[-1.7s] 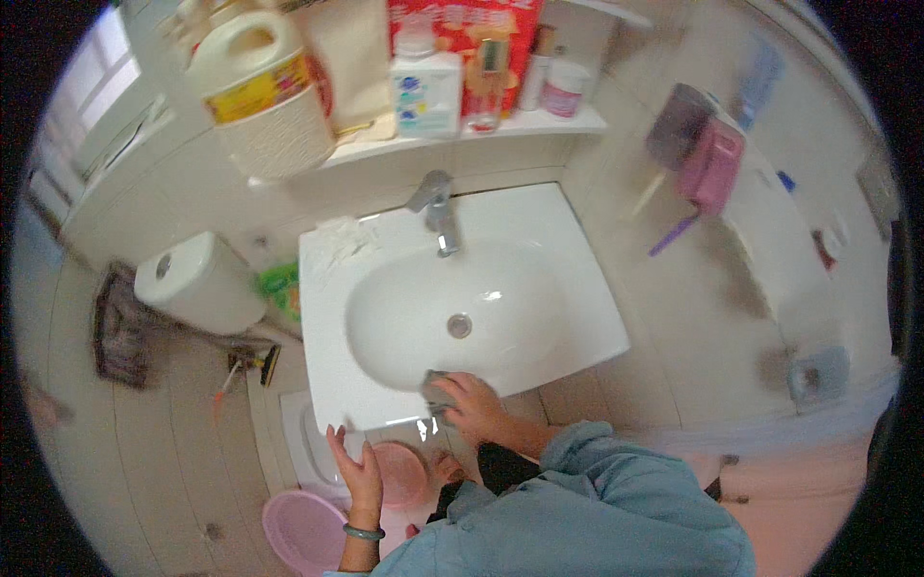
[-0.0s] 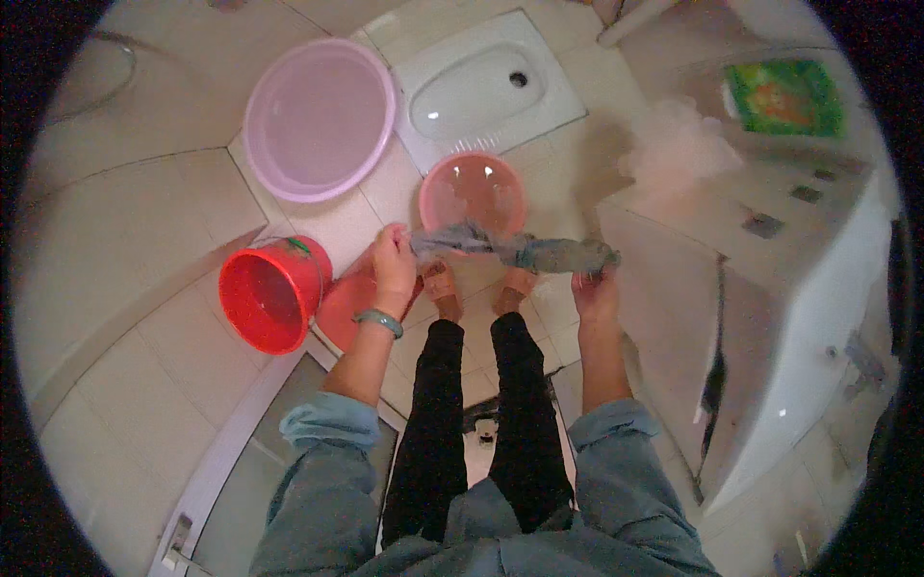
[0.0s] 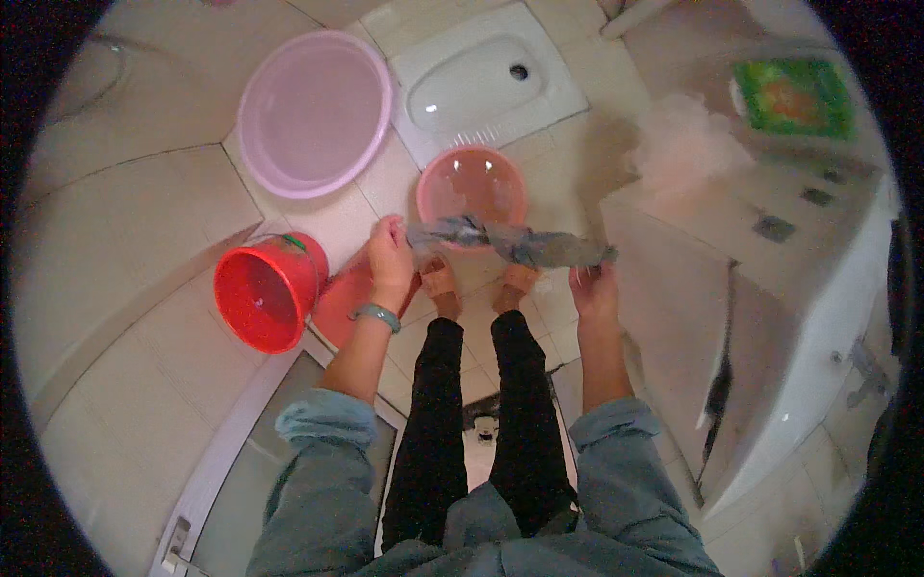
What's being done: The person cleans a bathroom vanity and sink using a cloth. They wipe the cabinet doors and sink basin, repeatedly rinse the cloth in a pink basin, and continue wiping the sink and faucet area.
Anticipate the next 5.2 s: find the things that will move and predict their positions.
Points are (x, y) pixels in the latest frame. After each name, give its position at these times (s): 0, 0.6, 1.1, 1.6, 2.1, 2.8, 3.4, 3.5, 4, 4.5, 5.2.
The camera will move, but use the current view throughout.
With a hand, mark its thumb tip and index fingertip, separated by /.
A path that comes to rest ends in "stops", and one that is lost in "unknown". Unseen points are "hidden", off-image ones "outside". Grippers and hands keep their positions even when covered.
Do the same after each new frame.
gray-blue cleaning cloth: (508, 242) (469, 201) (459, 201) (478, 209) (443, 198) (466, 200) (450, 196) (471, 198) (467, 198) (460, 199) (455, 218)
left hand: (398, 228)/(396, 220) (445, 223)/(443, 222) (443, 212)/(450, 213) (446, 196)/(448, 193) (428, 204)/(442, 207) (444, 193)/(441, 192) (449, 192)/(460, 193) (455, 184)/(458, 184) (446, 213)/(440, 206) (449, 205)/(458, 201) (451, 200)/(455, 198)
right hand: (605, 253)/(595, 247) (483, 231)/(487, 216) (462, 211)/(459, 209) (499, 194)/(502, 195) (444, 206)/(440, 202) (498, 182)/(499, 177) (457, 200)/(456, 198) (488, 188)/(488, 184) (489, 197)/(502, 175) (444, 218)/(444, 219) (462, 240)/(450, 236)

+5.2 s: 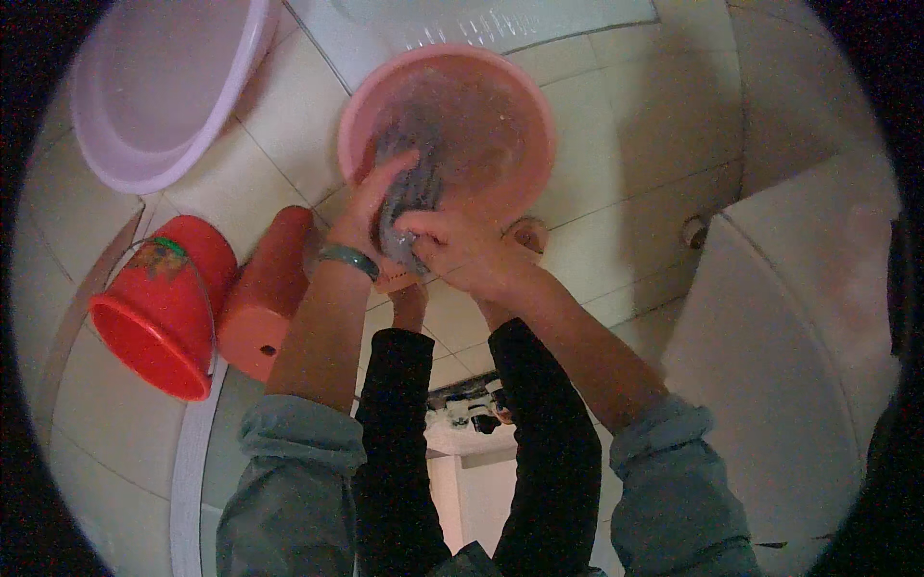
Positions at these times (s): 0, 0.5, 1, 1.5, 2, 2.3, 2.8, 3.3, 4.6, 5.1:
gray-blue cleaning cloth: (410, 188) (456, 222) (424, 227) (428, 238) (454, 293) (450, 278) (466, 174) (452, 237) (439, 362) outside
left hand: (403, 151)/(412, 143) (445, 229)/(447, 212) (380, 163)/(420, 162) (434, 180)/(451, 167) (501, 257)/(514, 234) (508, 244)/(502, 224) (469, 180)/(459, 172) (480, 171)/(466, 160) (490, 298)/(469, 273) outside
right hand: (425, 238)/(401, 228) (495, 165)/(458, 167) (459, 207)/(423, 198) (467, 212)/(429, 204) (439, 345)/(409, 307) (410, 324)/(403, 274) (414, 241)/(428, 196) (419, 271)/(450, 206) (394, 401)/(471, 315) (483, 575)/(467, 552)

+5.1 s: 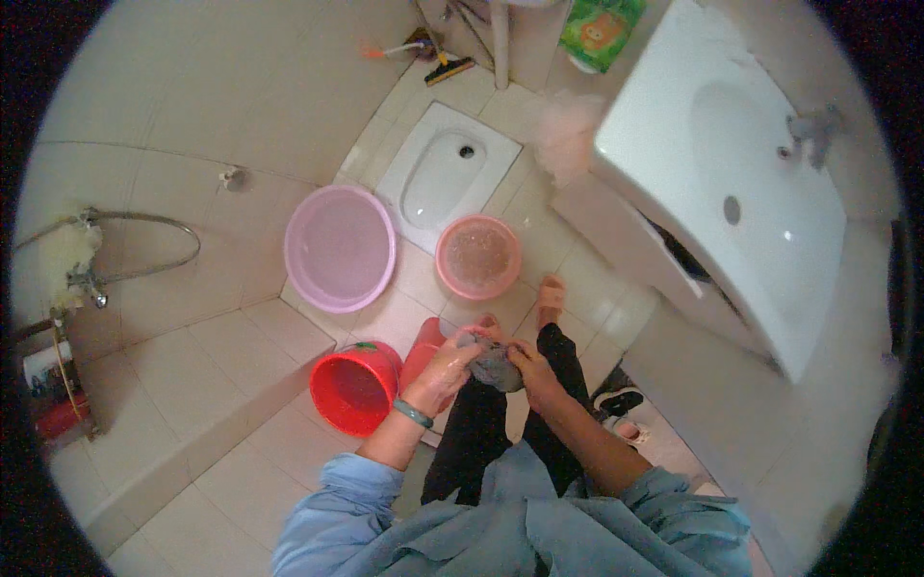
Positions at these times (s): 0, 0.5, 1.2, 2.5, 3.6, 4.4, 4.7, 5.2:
gray-blue cleaning cloth: (494, 362) (609, 371) (725, 343) (806, 372) (787, 381) (823, 338) (803, 325) (779, 319)
left hand: (485, 342)/(489, 332) (580, 380)/(576, 369) (749, 303)/(742, 289) (759, 276)/(781, 270) (780, 362)/(761, 359) (811, 297)/(809, 261) (762, 316)/(767, 295) (732, 304)/(734, 277)
right hand: (512, 344)/(504, 340) (668, 341)/(663, 326) (735, 361)/(729, 344) (831, 440)/(836, 429) (794, 407)/(795, 388) (810, 404)/(817, 402) (789, 331)/(808, 322) (773, 336)/(789, 330)

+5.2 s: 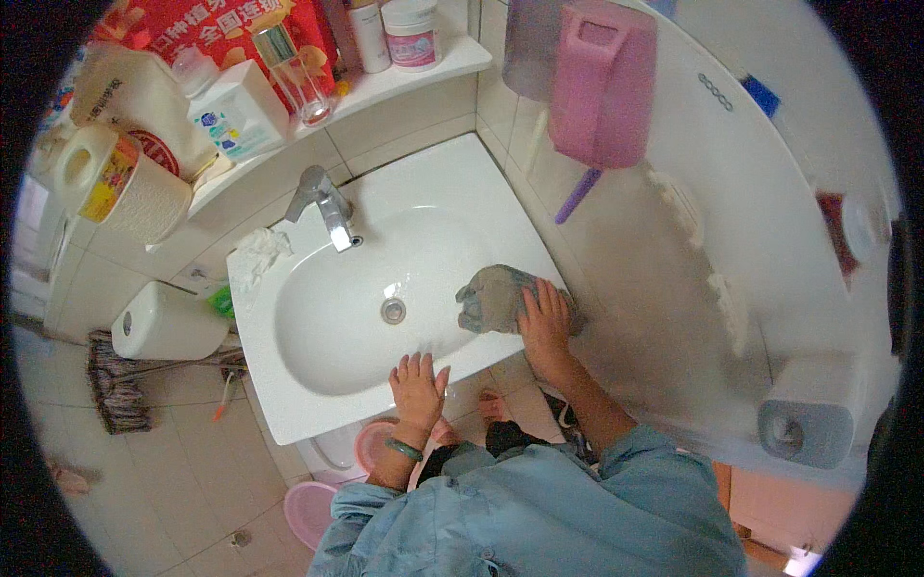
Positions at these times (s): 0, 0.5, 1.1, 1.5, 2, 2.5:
gray-blue cleaning cloth: (508, 300) (477, 206) (493, 243) (453, 166) (399, 204) (400, 206)
left hand: (446, 371)/(428, 355) (444, 376)/(429, 362) (452, 364)/(443, 364) (460, 368)/(449, 364) stops
right hand: (522, 314)/(529, 288) (485, 211)/(486, 187) (503, 251)/(505, 225) (455, 167)/(465, 147) (377, 207)/(375, 191) (391, 192)/(397, 172)

